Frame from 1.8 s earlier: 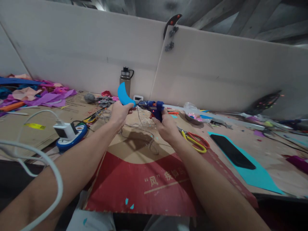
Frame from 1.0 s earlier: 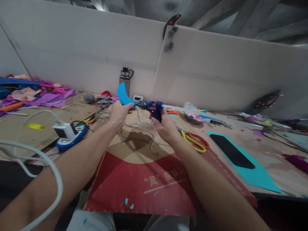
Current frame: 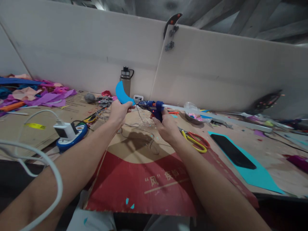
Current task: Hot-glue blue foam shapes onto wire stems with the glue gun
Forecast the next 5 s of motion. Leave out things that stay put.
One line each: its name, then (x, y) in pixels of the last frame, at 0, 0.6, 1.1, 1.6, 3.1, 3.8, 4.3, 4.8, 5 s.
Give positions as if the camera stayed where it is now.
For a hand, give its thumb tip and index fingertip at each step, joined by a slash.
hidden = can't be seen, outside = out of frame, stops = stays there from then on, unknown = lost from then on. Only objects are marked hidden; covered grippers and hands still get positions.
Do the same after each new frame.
blue foam crescent on wire stem: (122, 95) (122, 94) (124, 94) (127, 95) (130, 98) (144, 106) (148, 105) (144, 103) (151, 107)
dark blue hot glue gun: (154, 107) (154, 106) (156, 106) (157, 105) hidden hidden (164, 121) stops
left hand: (134, 103)/(131, 103) (134, 103)/(131, 102) (135, 104)/(133, 105) (136, 106)/(135, 106) (143, 108)/(139, 108) (150, 119)/(149, 119) (154, 119)/(153, 117) (150, 113)/(150, 111) (153, 111)/(153, 115)
right hand: (154, 117)/(153, 113) (154, 117)/(153, 114) (154, 116)/(153, 113) (155, 116)/(154, 112) (149, 116)/(146, 118) (155, 112)/(153, 114) (157, 114)/(158, 116) (156, 111)/(154, 108) (157, 109)/(157, 110)

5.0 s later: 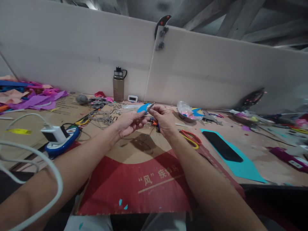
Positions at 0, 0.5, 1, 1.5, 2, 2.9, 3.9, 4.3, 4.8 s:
blue foam crescent on wire stem: (143, 108) (146, 120) (143, 122) (135, 113) (125, 110) (122, 109) (124, 110) (125, 110) (127, 111)
dark blue hot glue gun: (155, 123) (155, 123) (155, 123) (155, 123) (155, 123) (159, 107) (147, 108) (147, 108) (149, 106)
left hand: (145, 112)/(146, 115) (145, 113)/(144, 113) (146, 113)/(145, 111) (141, 110)/(139, 110) (130, 102)/(129, 102) (127, 102)/(127, 103) (129, 105)/(129, 106) (130, 106)/(129, 107) (132, 108)/(131, 108)
right hand: (149, 110)/(150, 110) (146, 113)/(147, 115) (147, 111)/(150, 115) (145, 112)/(142, 112) (139, 122)/(138, 129) (158, 116)/(158, 112) (146, 117)/(148, 111) (147, 117)/(149, 110) (148, 115)/(149, 108)

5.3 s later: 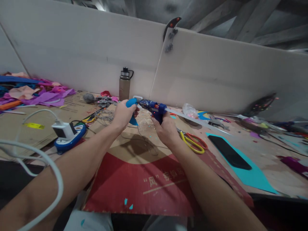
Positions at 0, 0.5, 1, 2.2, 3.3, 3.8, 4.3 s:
dark blue hot glue gun: (155, 108) (157, 108) (156, 109) (157, 108) (163, 106) (159, 124) hidden
right hand: (153, 118)/(155, 111) (154, 117)/(156, 111) (154, 118)/(155, 112) (154, 117)/(156, 111) (158, 115)/(158, 112) (160, 119)/(166, 124) (145, 114)/(146, 114)

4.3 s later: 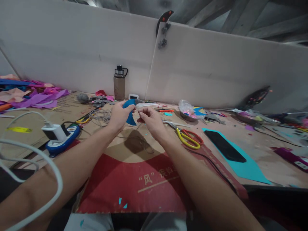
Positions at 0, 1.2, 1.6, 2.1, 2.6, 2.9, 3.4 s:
blue foam crescent on wire stem: (129, 110) (138, 120) (137, 117) (137, 116) (142, 113) (145, 101) (148, 97)
left hand: (135, 106)/(134, 106) (148, 119)/(146, 121) (147, 116)/(146, 117) (147, 115)/(146, 116) (144, 113)/(147, 110) (140, 112)/(140, 108) (148, 113)/(147, 115)
right hand: (139, 112)/(139, 112) (150, 110)/(152, 113) (151, 115)/(153, 115) (151, 115)/(153, 115) (148, 113)/(151, 116) (150, 109)/(151, 113) (152, 109)/(151, 113)

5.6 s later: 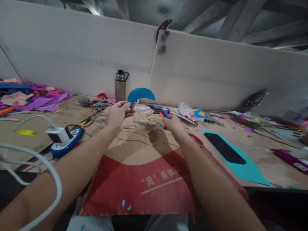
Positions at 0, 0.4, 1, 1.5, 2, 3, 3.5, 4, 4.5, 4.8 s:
blue foam crescent on wire stem: (141, 93) (139, 93) (141, 95) (143, 97) (141, 96) (139, 93) (142, 93) (150, 101) (153, 100) (153, 100)
dark blue hot glue gun: (163, 112) (179, 96) (157, 107) (154, 109) (154, 108) (156, 106) (153, 117) (152, 118) (149, 121) (149, 121)
left hand: (131, 103)/(129, 103) (130, 104)/(129, 104) (132, 104)/(131, 104) (135, 106)/(133, 106) (134, 105)/(132, 105) (130, 103)/(129, 103) (133, 105)/(131, 105) (139, 109)/(138, 108) (142, 111)/(141, 110) (142, 111)/(142, 110)
right hand: (163, 119)/(163, 118) (170, 107)/(173, 101) (155, 116)/(154, 110) (153, 118)/(152, 111) (154, 117)/(153, 111) (155, 116)/(155, 109) (154, 123)/(155, 124) (141, 113)/(145, 109) (149, 110)/(148, 110) (148, 109)/(147, 111)

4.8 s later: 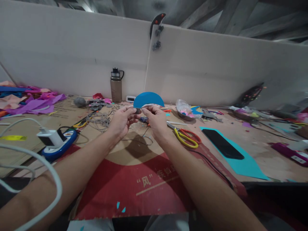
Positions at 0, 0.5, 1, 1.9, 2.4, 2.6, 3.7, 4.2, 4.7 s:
blue foam crescent on wire stem: (148, 98) (150, 99) (142, 106) (131, 102) (132, 99) (132, 99) (133, 100) (140, 101) (140, 98)
left hand: (137, 110)/(137, 109) (138, 111)/(138, 110) (140, 111)/(140, 111) (143, 114)/(141, 116) (142, 113)/(140, 114) (142, 113)/(140, 114) (141, 113)/(139, 114) (142, 114)/(144, 113) (142, 111)/(143, 116)
right hand: (143, 108)/(142, 110) (144, 109)/(144, 110) (141, 110)/(141, 112) (143, 114)/(141, 115) (145, 113)/(144, 113) (147, 112)/(146, 113) (146, 113)/(145, 113) (145, 115)/(144, 114) (145, 116)/(146, 111)

